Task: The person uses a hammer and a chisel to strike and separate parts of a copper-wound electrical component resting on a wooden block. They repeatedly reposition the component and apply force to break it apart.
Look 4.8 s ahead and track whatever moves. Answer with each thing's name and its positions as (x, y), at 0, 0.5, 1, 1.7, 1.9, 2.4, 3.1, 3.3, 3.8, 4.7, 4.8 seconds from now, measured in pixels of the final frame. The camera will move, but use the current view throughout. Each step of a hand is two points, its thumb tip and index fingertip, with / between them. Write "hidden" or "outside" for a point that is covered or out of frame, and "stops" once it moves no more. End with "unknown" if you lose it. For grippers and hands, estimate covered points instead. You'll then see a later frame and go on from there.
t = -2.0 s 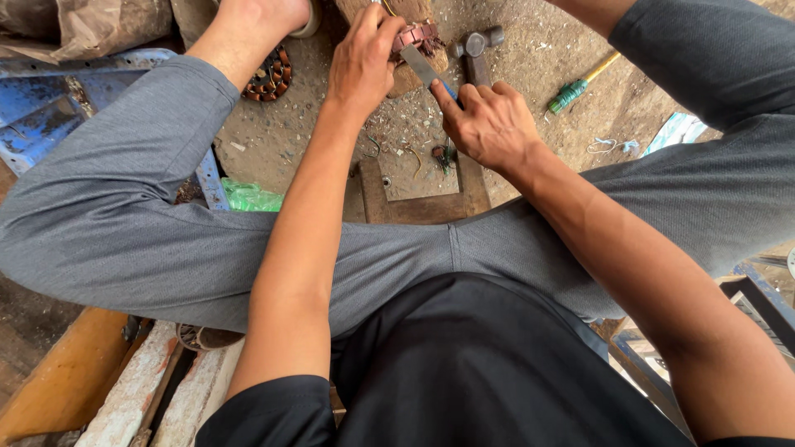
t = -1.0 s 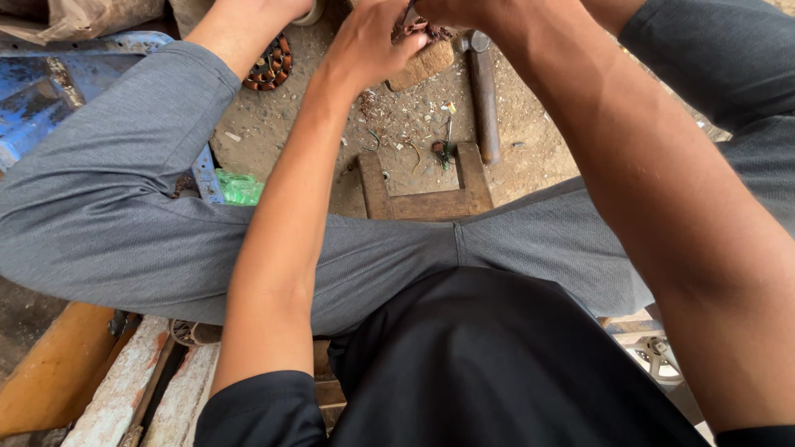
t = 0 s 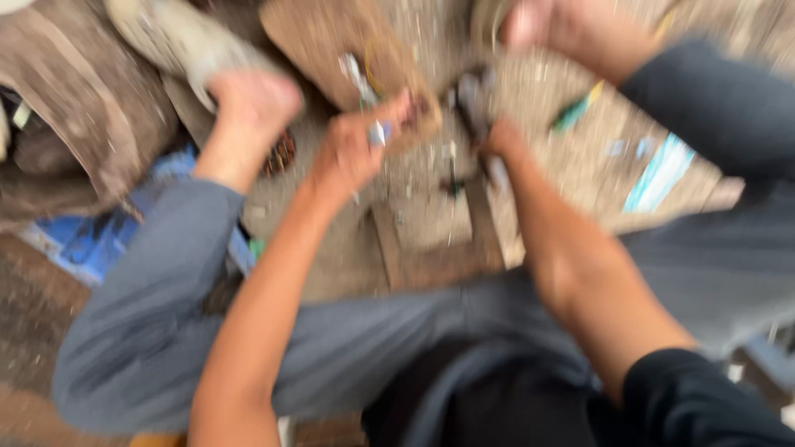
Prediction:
ball-peen hammer with wooden handle: (482, 124) (480, 111) (507, 165) (456, 219) (445, 221) (534, 198) (644, 161) (623, 167) (621, 176) (611, 169) (610, 169)
flat chisel with blue handle: (381, 130) (392, 106) (395, 86) (397, 81) (398, 79) (399, 76) (313, 73) (320, 77) (354, 79) (360, 68) (365, 67)
left hand: (395, 124)/(408, 93) (401, 107)/(413, 73) (405, 93)/(412, 59) (401, 108)/(403, 87) (399, 112)/(407, 83) (372, 96)/(378, 82) (372, 115)/(351, 90) (369, 92)/(370, 83) (379, 93)/(374, 82) (389, 87)/(383, 81) (392, 85)/(389, 75)
right hand: (460, 149)/(492, 112) (482, 81)/(479, 102) (518, 203)/(531, 197) (492, 288)/(501, 266) (498, 292)/(504, 277) (569, 301)/(551, 276) (652, 219)/(595, 227) (637, 217)/(585, 229) stops

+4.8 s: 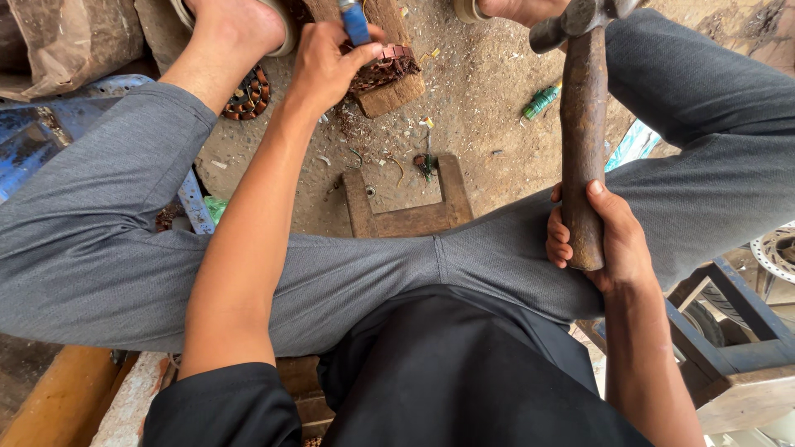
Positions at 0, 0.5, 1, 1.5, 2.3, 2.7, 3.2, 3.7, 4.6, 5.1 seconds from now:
ball-peen hammer with wooden handle: (584, 118) (568, 116) (542, 111) (426, 130) (454, 205) (436, 147) (480, 155) (457, 145) (525, 134) (575, 148)
flat chisel with blue handle: (356, 25) (372, 25) (381, 35) hidden hidden hidden (397, 74) (398, 82) (400, 94) (367, 26)
left hand: (381, 47)/(379, 38) (391, 47)/(396, 26) (393, 53)/(401, 38) (387, 78)/(383, 85) (388, 103)/(404, 77) (374, 87)/(399, 56) (379, 76)/(406, 46) (385, 75)/(399, 43) (398, 80)/(408, 59) (395, 52)/(388, 48)
right hand: (599, 180)/(556, 198) (579, 185)/(550, 199) (554, 189)/(536, 199) (473, 204)/(480, 215) (481, 257)/(491, 240) (488, 226)/(501, 236) (497, 231)/(503, 230) (482, 225)/(483, 227) (534, 237)/(525, 242) (583, 220)/(549, 235)

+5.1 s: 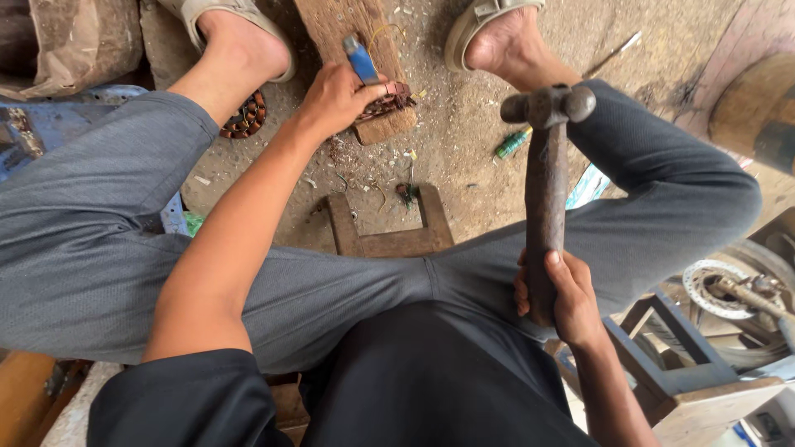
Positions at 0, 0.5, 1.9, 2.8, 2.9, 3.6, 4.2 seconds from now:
ball-peen hammer with wooden handle: (547, 186) (492, 187) (433, 180) (465, 168) (438, 178) (423, 179) (448, 169)
flat chisel with blue handle: (363, 65) (381, 70) hidden (385, 101) (385, 101) (383, 105) (381, 108)
left hand: (387, 90)/(380, 86) (383, 87)/(370, 95) (378, 118)/(390, 91) (371, 107)/(379, 85) (371, 110)/(383, 86) (379, 113)/(391, 86) (377, 107)/(384, 84)
right hand: (554, 249)/(523, 263) (513, 241)/(502, 254) (471, 260)/(481, 270) (479, 245)/(471, 257) (468, 242)/(471, 260) (456, 261)/(465, 264) (485, 246)/(484, 255)

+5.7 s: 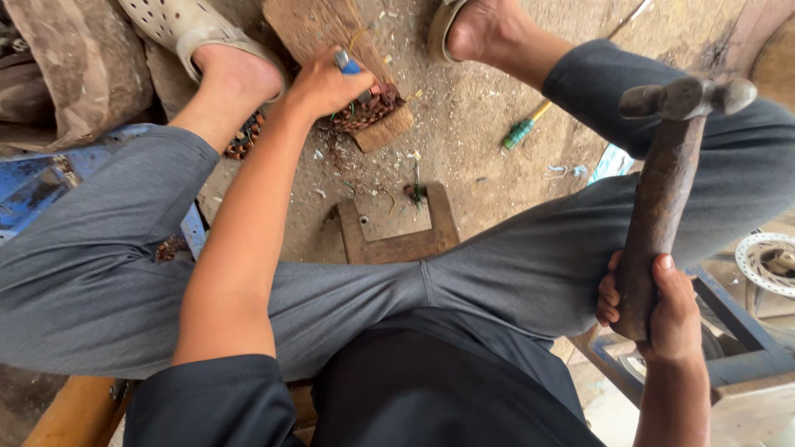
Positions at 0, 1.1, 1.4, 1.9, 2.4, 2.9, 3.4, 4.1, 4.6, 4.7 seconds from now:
ball-peen hammer with wooden handle: (665, 192) (663, 188) (672, 186) (645, 178) (446, 151) (418, 165) (540, 142) (690, 195) (698, 184) (694, 177)
flat chisel with blue handle: (352, 68) (347, 69) (360, 86) (365, 83) (378, 99) (372, 102) (367, 104) (338, 93) (317, 85) (317, 92)
left hand: (369, 74)/(356, 81) (386, 77)/(361, 70) (394, 106)/(370, 89) (383, 97)/(374, 95) (383, 106)/(382, 111) (380, 124)/(381, 114) (381, 117)/(380, 98) unknown
right hand: (672, 257)/(615, 264) (679, 252)/(624, 269) (690, 252)/(635, 271) (646, 246)/(613, 258) (474, 231)/(479, 235) (466, 255)/(473, 252) (556, 234)/(551, 247) (709, 288)/(656, 280) (723, 275)/(668, 276) (721, 259)/(666, 265)

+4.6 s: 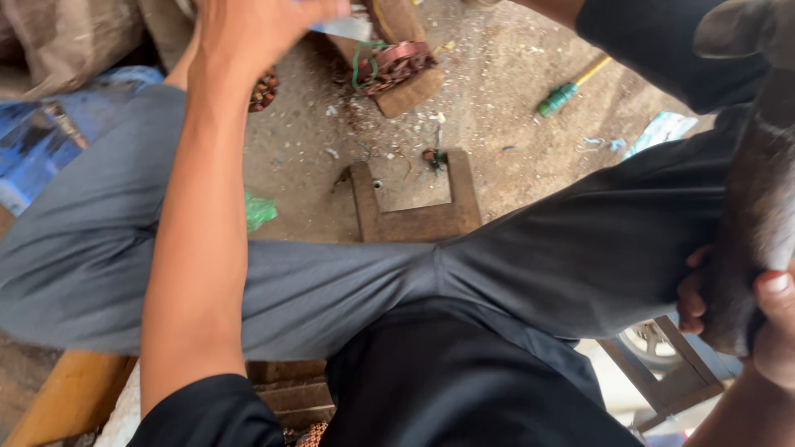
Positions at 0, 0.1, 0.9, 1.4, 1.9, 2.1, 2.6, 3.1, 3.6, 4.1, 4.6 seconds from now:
ball-peen hammer with wooden handle: (764, 174) (760, 164) (778, 146) (772, 145) (499, 95) (494, 92) (443, 123) (774, 169) (759, 144) (769, 144) (771, 139)
flat chisel with blue handle: (333, 25) (333, 34) hidden hidden (385, 39) (400, 33) (391, 35) (383, 37) outside (382, 12) outside
left hand: (330, 18)/(308, 10) (333, 29)/(315, 19) (373, 33)/(374, 27) (412, 20)/outside (404, 27)/(403, 46) (417, 28)/(394, 49) (419, 53)/(408, 40) (397, 19)/(382, 42) outside (405, 22)/(374, 18) outside/(409, 27)
right hand: (773, 279)/(704, 269) (773, 261)/(703, 257) (784, 252)/(712, 244) (771, 250)/(709, 246) (530, 178)/(528, 197) (508, 202)/(504, 207) (485, 199)/(486, 214) (747, 246)/(689, 237) (754, 221)/(686, 229) (776, 208)/(699, 216) (766, 206)/(694, 216)

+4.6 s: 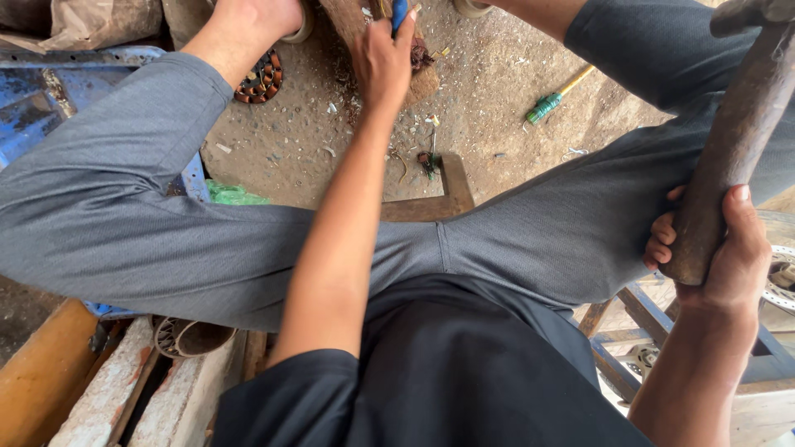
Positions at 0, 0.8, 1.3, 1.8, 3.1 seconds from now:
ball-peen hammer with wooden handle: (738, 130) (641, 118) (558, 97) (514, 94) (488, 105)
flat chisel with blue handle: (399, 15) (331, 13) hidden hidden (464, 54)
copper-wound motor stator: (416, 53) (416, 53) (416, 53) (396, 65) (419, 66)
left hand: (410, 11)/(409, 44) (358, 5)/(350, 14) unknown
right hand: (741, 190)/(676, 207) (653, 171)/(630, 194) (579, 131)/(599, 166) (522, 123)/(542, 107) (463, 44)/(481, 70)

